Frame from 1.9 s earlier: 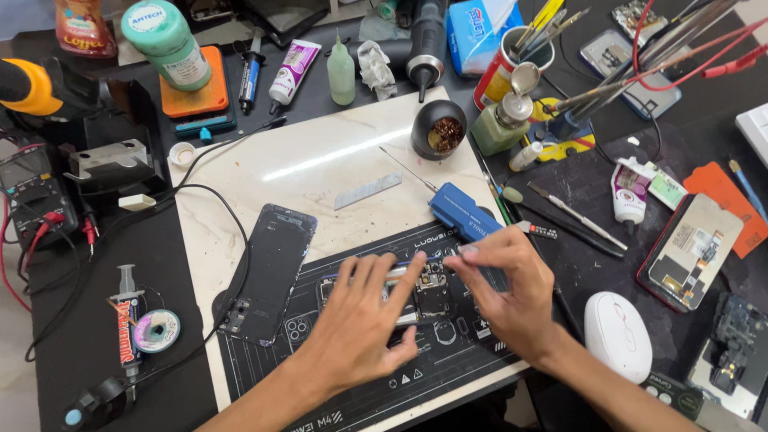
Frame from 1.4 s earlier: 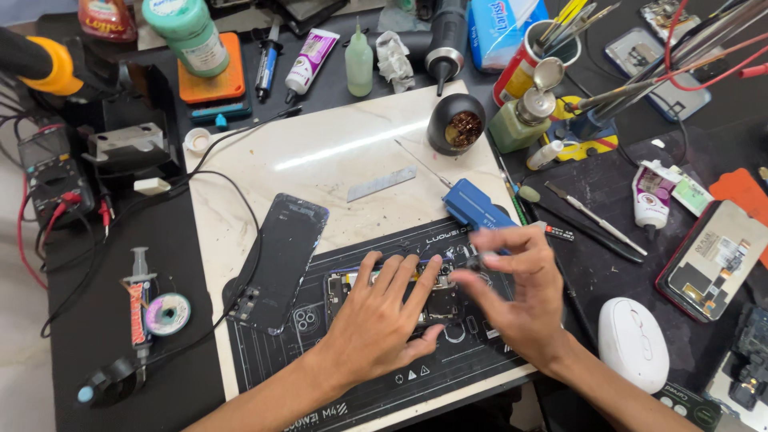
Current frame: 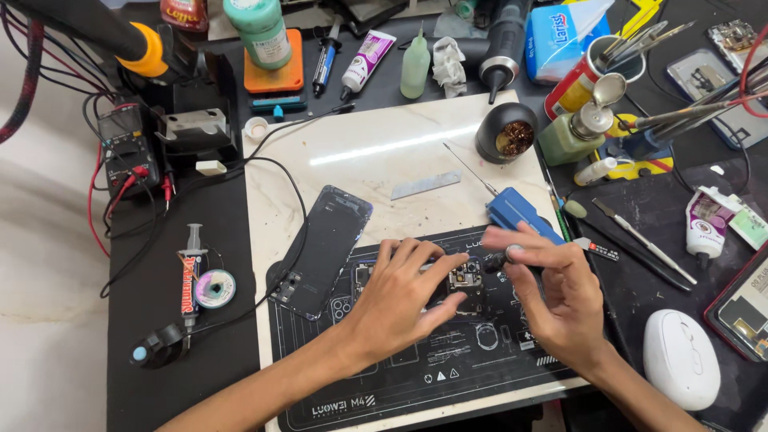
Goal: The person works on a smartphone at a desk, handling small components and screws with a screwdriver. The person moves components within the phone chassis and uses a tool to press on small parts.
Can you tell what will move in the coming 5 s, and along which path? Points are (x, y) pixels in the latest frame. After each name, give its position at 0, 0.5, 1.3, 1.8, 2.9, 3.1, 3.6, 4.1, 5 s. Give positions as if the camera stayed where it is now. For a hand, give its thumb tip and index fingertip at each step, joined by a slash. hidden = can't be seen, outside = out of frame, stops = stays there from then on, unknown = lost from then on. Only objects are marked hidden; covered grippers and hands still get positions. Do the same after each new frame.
small black precision screwdriver: (494, 260) (510, 258) (570, 272) (522, 288) (522, 258) (488, 251) (472, 249) stops
dark phone back cover: (322, 252) (322, 252) (341, 232) (355, 224) (363, 153) stops
left hand: (461, 302)/(461, 257) (466, 284)/(471, 256) (370, 243)/(359, 236) (372, 239)/(374, 221) (431, 272)/(435, 235) (456, 330)/(440, 257) stops
right hand: (508, 272)/(519, 255) (522, 264)/(533, 245) (572, 291)/(566, 263) (531, 305)/(519, 279) (538, 270)/(559, 254) (505, 262)/(519, 247) (487, 260)/(497, 245) (463, 254)/(487, 240) (455, 267)/(483, 240)

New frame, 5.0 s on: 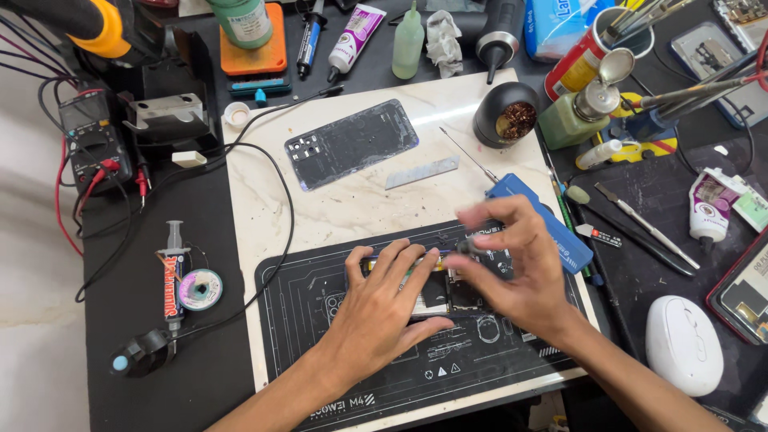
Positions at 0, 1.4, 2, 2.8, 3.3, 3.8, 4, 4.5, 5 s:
small black precision screwdriver: (466, 247) (511, 223) (510, 229) (502, 244) (497, 236) (490, 243) (494, 237) (541, 225) (683, 246)
left hand: (450, 330)/(429, 255) (405, 229)/(407, 224) (397, 194)/(417, 174) (478, 282)/(476, 247) (477, 281)/(473, 249) (476, 281)/(473, 250) (475, 280)/(473, 249) (454, 240)/(449, 232) (431, 160)/(467, 139)
right hand: (452, 265)/(480, 236) (533, 224)/(566, 206) (515, 237)/(537, 215) (496, 250)/(526, 238) (507, 241)/(518, 225) (498, 249)/(506, 233) (497, 245)/(514, 224) (560, 226)/(594, 205) (664, 264)/(642, 231)

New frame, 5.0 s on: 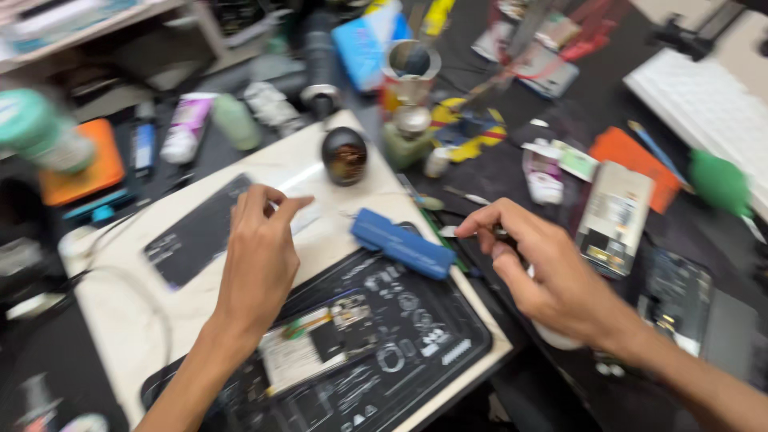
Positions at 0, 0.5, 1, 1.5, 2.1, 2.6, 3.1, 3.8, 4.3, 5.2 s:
small black precision screwdriver: (504, 236) hidden hidden hidden hidden hidden hidden hidden hidden (283, 219)
dark phone back cover: (199, 232) (199, 232) (199, 232) (199, 232) (199, 232) (199, 232) (199, 232) (199, 232) (199, 232) (220, 240)
green and white screw holder strip: (571, 160) (571, 160) (585, 165) (601, 170) (592, 166) (468, 191) (340, 275) (394, 253) (396, 260) (380, 294)
blue rotary tool with metal rod: (402, 242) (402, 242) (402, 242) (402, 242) (402, 242) (402, 242) (397, 242) (618, 206) (561, 188) (547, 196)
red-edged phone screen assembly: (613, 218) (624, 214) (637, 229) (657, 222) (673, 206) (647, 190) (647, 190) (647, 190) (647, 190) hidden
left hand: (282, 229)/(308, 199) (528, 220)/(544, 210) (546, 214)/(565, 200) (570, 168)/(598, 149) (546, 157)/(575, 139) (375, 197)/(427, 160) (267, 272)/(315, 238) (334, 247)/(377, 225) (335, 256)/(386, 214) (241, 263)/(200, 215)
right hand: (496, 256)/(471, 233) (598, 219)/(670, 181) (595, 224)/(675, 164) (618, 217)/(698, 160) (631, 199)/(672, 161) (547, 251)/(564, 229) (404, 270)/(427, 239) (611, 237)/(635, 200) (551, 211)/(595, 209) (269, 229)/(262, 220)

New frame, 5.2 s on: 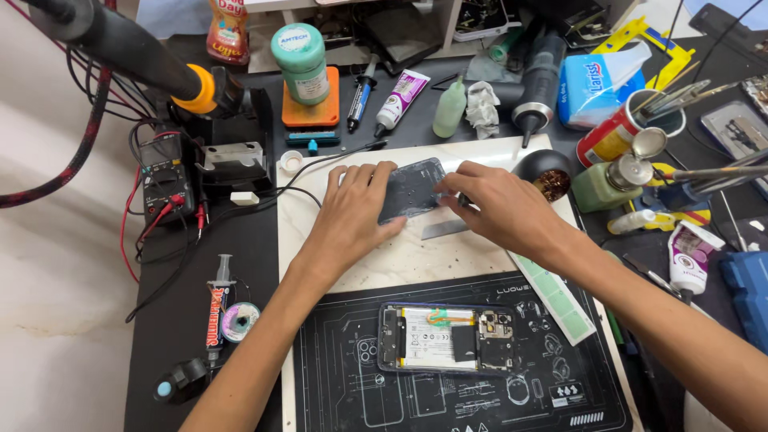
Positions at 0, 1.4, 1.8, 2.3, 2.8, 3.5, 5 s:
small black precision screwdriver: (462, 200) (439, 222) (439, 223) hidden hidden (433, 226) (580, 276)
dark phone back cover: (390, 196) (390, 193) (389, 196) (395, 195) (393, 197) (393, 196) (405, 181)
left hand: (401, 223)/(389, 168) (400, 220)/(388, 183) (397, 222)/(383, 192) (397, 223)/(383, 193) (395, 224)/(384, 195) (397, 223)/(388, 189) (405, 203)/(402, 169)
right hand: (447, 204)/(441, 194) (447, 225)/(419, 195) (453, 229)/(416, 189) (439, 235)/(408, 191) (421, 236)/(402, 199) (432, 232)/(430, 220) (581, 296)/(564, 249)

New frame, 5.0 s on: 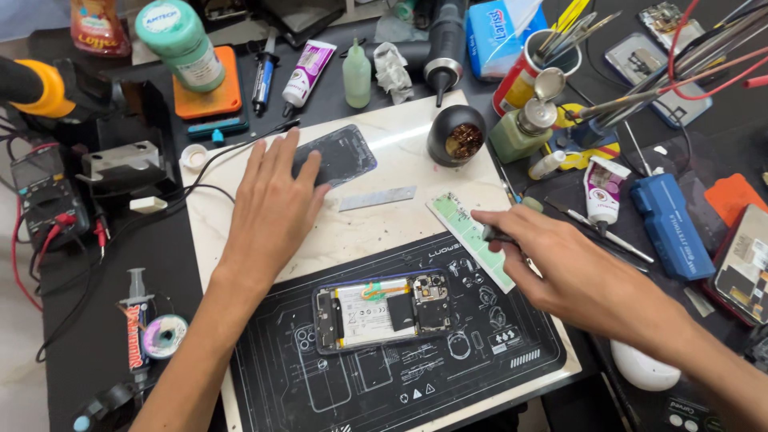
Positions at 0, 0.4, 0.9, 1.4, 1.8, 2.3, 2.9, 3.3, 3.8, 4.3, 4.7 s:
small black precision screwdriver: (494, 234) (457, 288) (437, 300) (438, 302) (419, 295) (421, 287) (425, 293) (477, 271) (584, 227) (471, 281) (446, 308)
left hand: (323, 187)/(313, 153) (404, 284)/(393, 251) (417, 360)/(404, 286) (419, 355)/(404, 289) (420, 344)/(400, 281) (417, 351)/(397, 285) (409, 330)/(401, 292) (447, 298)/(440, 287) (457, 252)/(482, 226) (431, 348)/(416, 274) (421, 331)/(398, 269)
right hand: (498, 253)/(477, 210) (463, 301)/(476, 273) (448, 313)/(456, 294) (436, 315)/(458, 293) (419, 311)/(438, 284) (431, 306)/(437, 284) (433, 307)/(441, 281) (497, 272)/(513, 250) (605, 229)/(647, 212) (482, 292)/(497, 273) (464, 317)/(478, 297)

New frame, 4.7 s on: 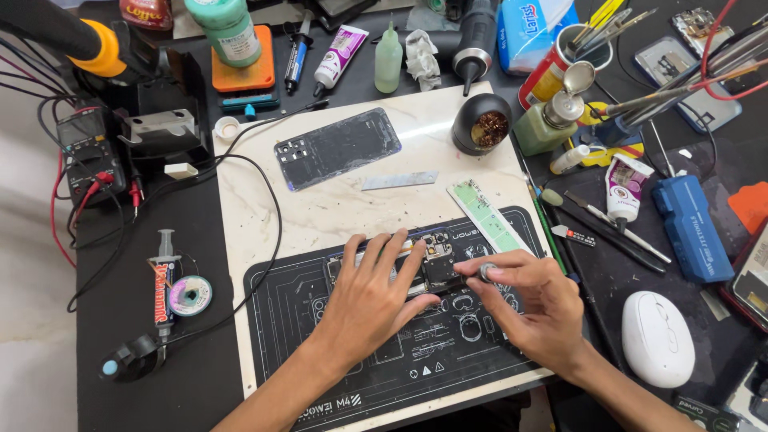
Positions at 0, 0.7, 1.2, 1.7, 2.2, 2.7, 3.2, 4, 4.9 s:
small black precision screwdriver: (463, 281) (439, 284) (447, 284) (434, 286) (450, 271) (527, 240) (590, 216) (474, 279) (468, 288)
left hand: (435, 305)/(417, 244) (435, 300)/(418, 241) (431, 306)/(416, 237) (435, 310)/(424, 254) (437, 306)/(426, 269) (490, 275)/(486, 252) (465, 237)/(495, 203) (425, 307)/(415, 243) (428, 306)/(414, 238)
right hand: (480, 291)/(495, 271) (449, 293)/(457, 270) (440, 306)/(462, 275) (448, 297)/(455, 280) (468, 280)/(473, 262) (548, 249)/(569, 225) (604, 227)/(642, 209) (487, 290)/(500, 272) (462, 309)/(486, 283)

